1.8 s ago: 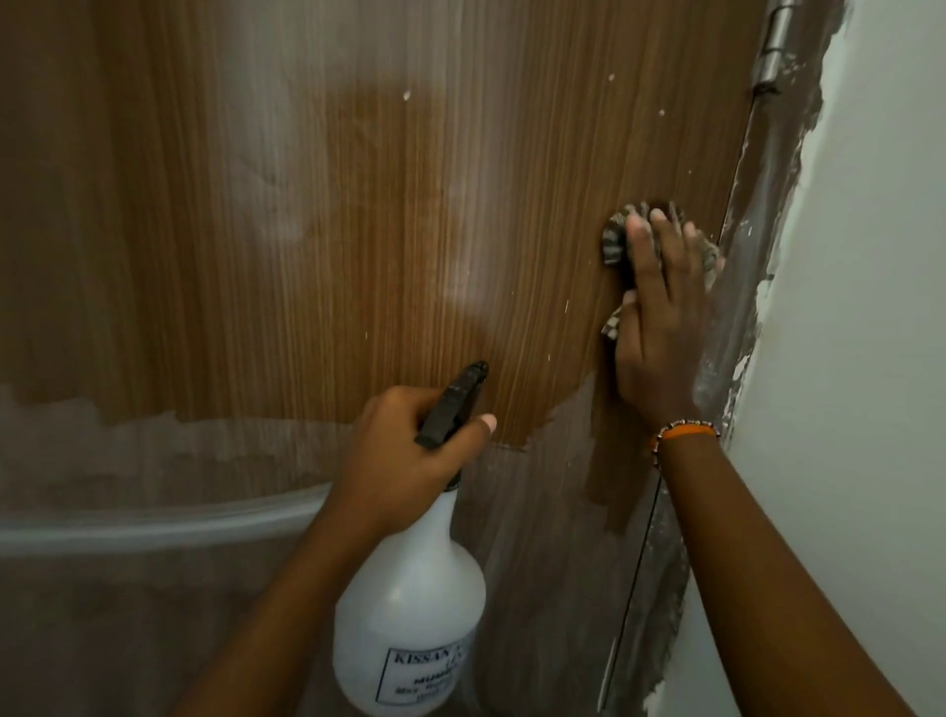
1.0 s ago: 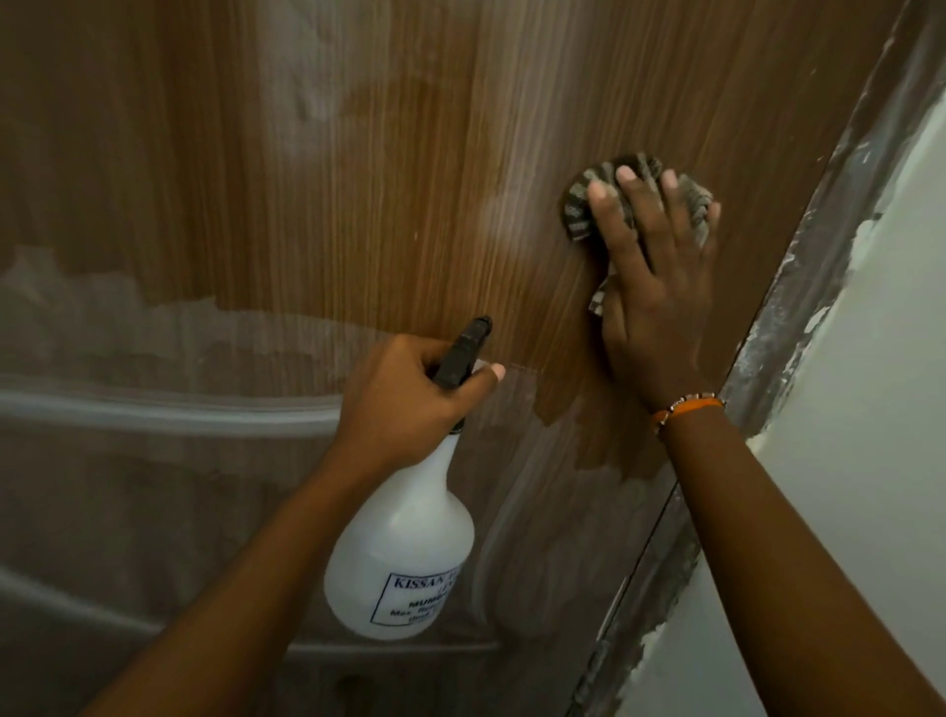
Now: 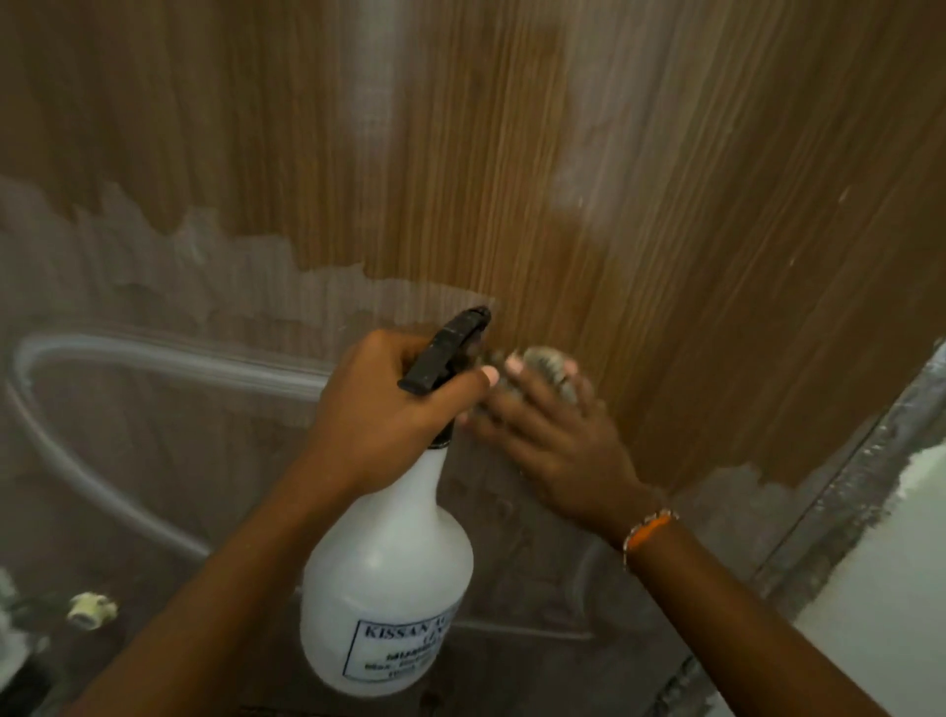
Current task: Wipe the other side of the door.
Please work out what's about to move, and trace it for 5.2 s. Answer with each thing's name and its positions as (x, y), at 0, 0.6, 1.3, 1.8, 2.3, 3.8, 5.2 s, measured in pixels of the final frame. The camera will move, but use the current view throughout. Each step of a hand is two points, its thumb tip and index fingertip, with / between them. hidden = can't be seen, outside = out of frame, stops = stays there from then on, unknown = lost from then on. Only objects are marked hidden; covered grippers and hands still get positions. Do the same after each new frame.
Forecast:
white spray bottle with black nozzle: (398, 547) (287, 567) (187, 572) (110, 571) (20, 553) outside outside
striped cleaning cloth: (532, 381) (503, 221) (400, 188) (331, 337) (271, 391) (100, 332) outside
left hand: (494, 366)/(459, 396) (367, 386)/(367, 412) (259, 384)/(284, 413) (189, 377)/(213, 425) (130, 385)/(124, 408) outside outside
right hand: (505, 422)/(470, 387) (497, 261)/(460, 185) (404, 219)/(353, 147) (324, 389)/(256, 357) (263, 438)/(193, 403) (103, 379)/(23, 324) outside

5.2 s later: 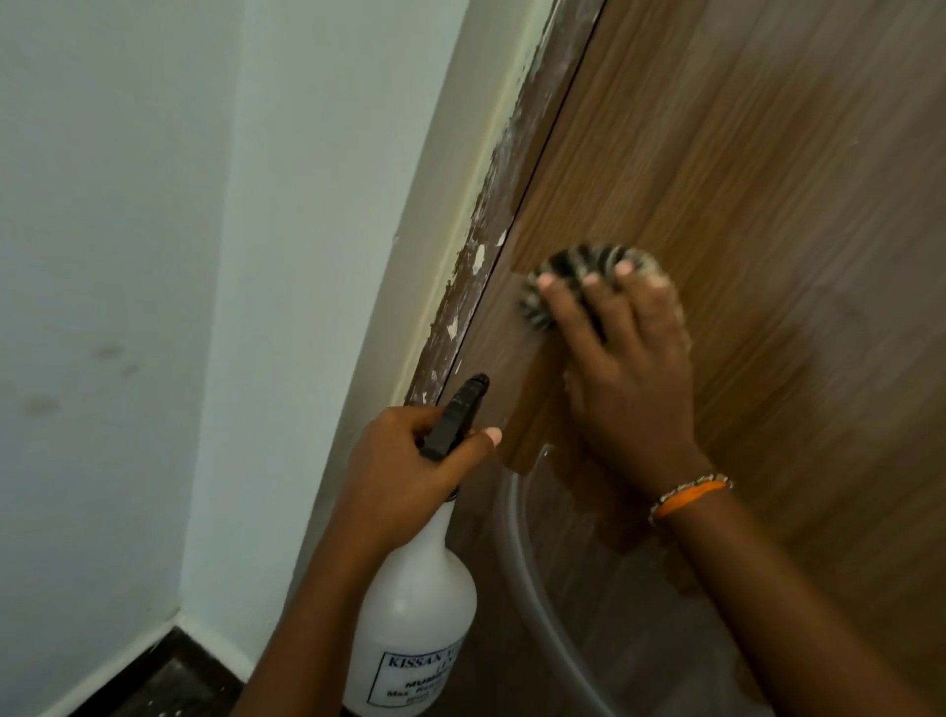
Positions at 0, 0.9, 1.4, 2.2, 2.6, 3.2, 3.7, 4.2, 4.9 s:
white spray bottle with black nozzle: (418, 584) (394, 597) (392, 664) (419, 686) (471, 716) outside outside outside outside
striped cleaning cloth: (594, 293) (501, 405) (573, 331) (581, 407) (607, 557) (648, 684) (909, 696) outside outside
left hand: (498, 428)/(474, 452) (456, 463)/(450, 477) (446, 527)/(433, 545) (493, 559)/(474, 565) (556, 593)/(538, 597) (618, 634)/(597, 636) outside outside outside
right hand: (582, 336)/(565, 270) (472, 447)/(445, 392) (571, 348)/(556, 290) (573, 435)/(553, 384) (586, 599)/(549, 547) (607, 695)/(575, 663) outside outside outside

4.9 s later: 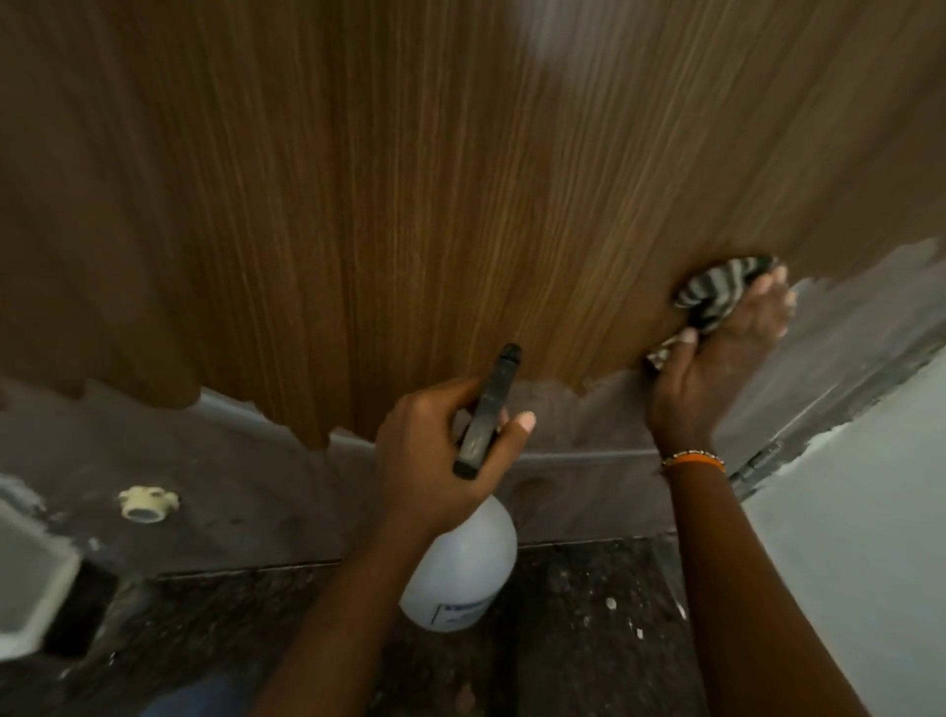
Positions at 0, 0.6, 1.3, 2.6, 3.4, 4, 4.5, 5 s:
white spray bottle with black nozzle: (464, 535) (660, 526) (787, 490) (644, 564) (555, 629) (476, 647) (418, 708) outside
striped cleaning cloth: (711, 300) (828, 277) outside (676, 414) (593, 449) (546, 352) (484, 355) (449, 466)
left hand: (528, 405)/(495, 433) (709, 416)/(668, 431) (842, 382)/(791, 397) (688, 463)/(661, 478) (580, 505)/(561, 524) (505, 503)/(479, 531) (450, 553)/(416, 584) (420, 554)/(402, 582)
right hand: (693, 318)/(762, 277) (795, 300)/(861, 247) outside (627, 433)/(637, 406) (570, 473)/(536, 470) (534, 381)/(516, 351) (490, 379)/(449, 358) (450, 503)/(410, 495)

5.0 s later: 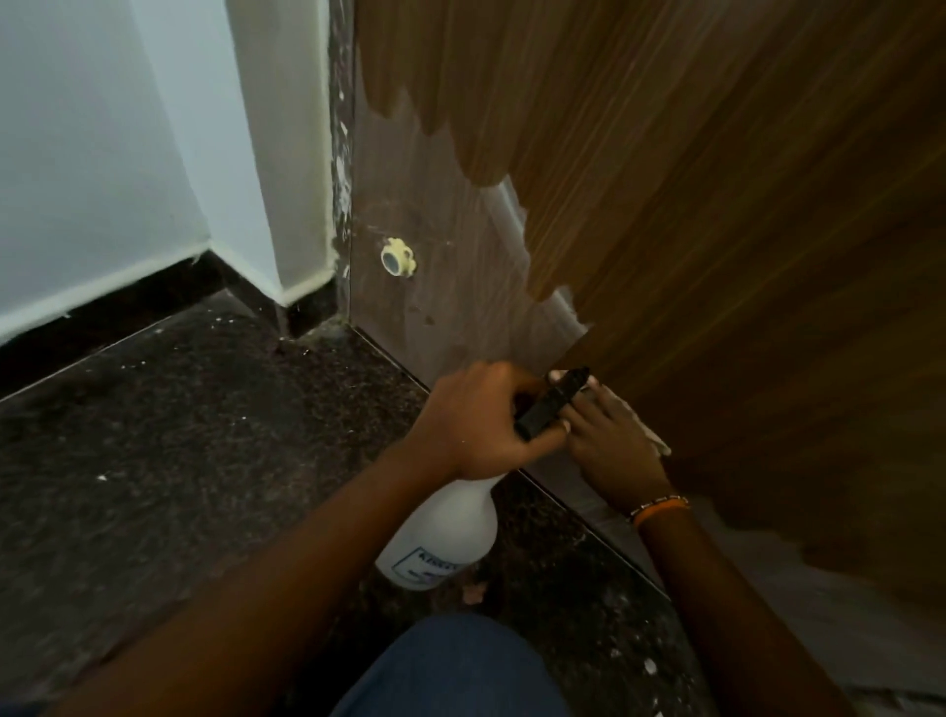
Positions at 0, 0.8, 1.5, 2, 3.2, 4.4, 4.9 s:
white spray bottle with black nozzle: (454, 510) (427, 418) (375, 364) (371, 356) (286, 318) (290, 350) (272, 389)
striped cleaning cloth: (612, 407) (558, 351) (536, 306) (539, 48) (415, 188) (458, 304) (376, 197)
left hand: (571, 419)/(535, 431) (506, 327)/(486, 337) (457, 266)/(448, 274) (426, 243)/(421, 279) (346, 215)/(328, 230) (336, 239)/(334, 255) (312, 287)/(311, 304)
right hand: (588, 436)/(559, 403) (546, 384)/(516, 355) (507, 345)/(468, 301) (522, 114)/(483, 27) (418, 234)/(377, 183) (467, 330)/(450, 324) (402, 256)/(383, 237)

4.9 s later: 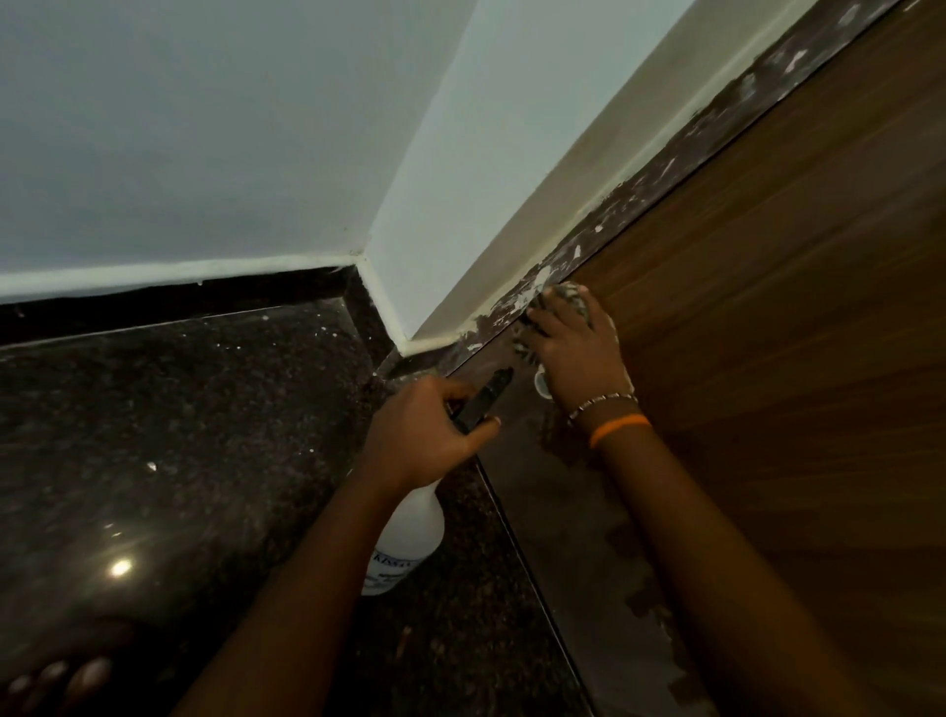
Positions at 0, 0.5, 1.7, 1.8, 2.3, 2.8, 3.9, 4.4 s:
white spray bottle with black nozzle: (415, 513) (421, 494) (425, 528) (422, 538) (394, 522) (368, 551) (362, 544) (390, 631)
striped cleaning cloth: (559, 313) (533, 397) (593, 358) (574, 330) (555, 425) (506, 360) (479, 407) (545, 542)
left hand: (502, 420)/(487, 432) (495, 398)/(486, 409) (511, 428)/(493, 444) (509, 433)/(485, 449) (472, 415)/(457, 432) (459, 461)/(445, 474) (437, 456)/(427, 475) (487, 544)/(470, 547)
right hand: (557, 380)/(546, 352) (497, 427)/(496, 398) (584, 392)/(572, 358) (565, 373)/(560, 350) (510, 442)/(516, 432) (498, 394)/(492, 370) (460, 430)/(458, 410) (542, 559)/(533, 528)

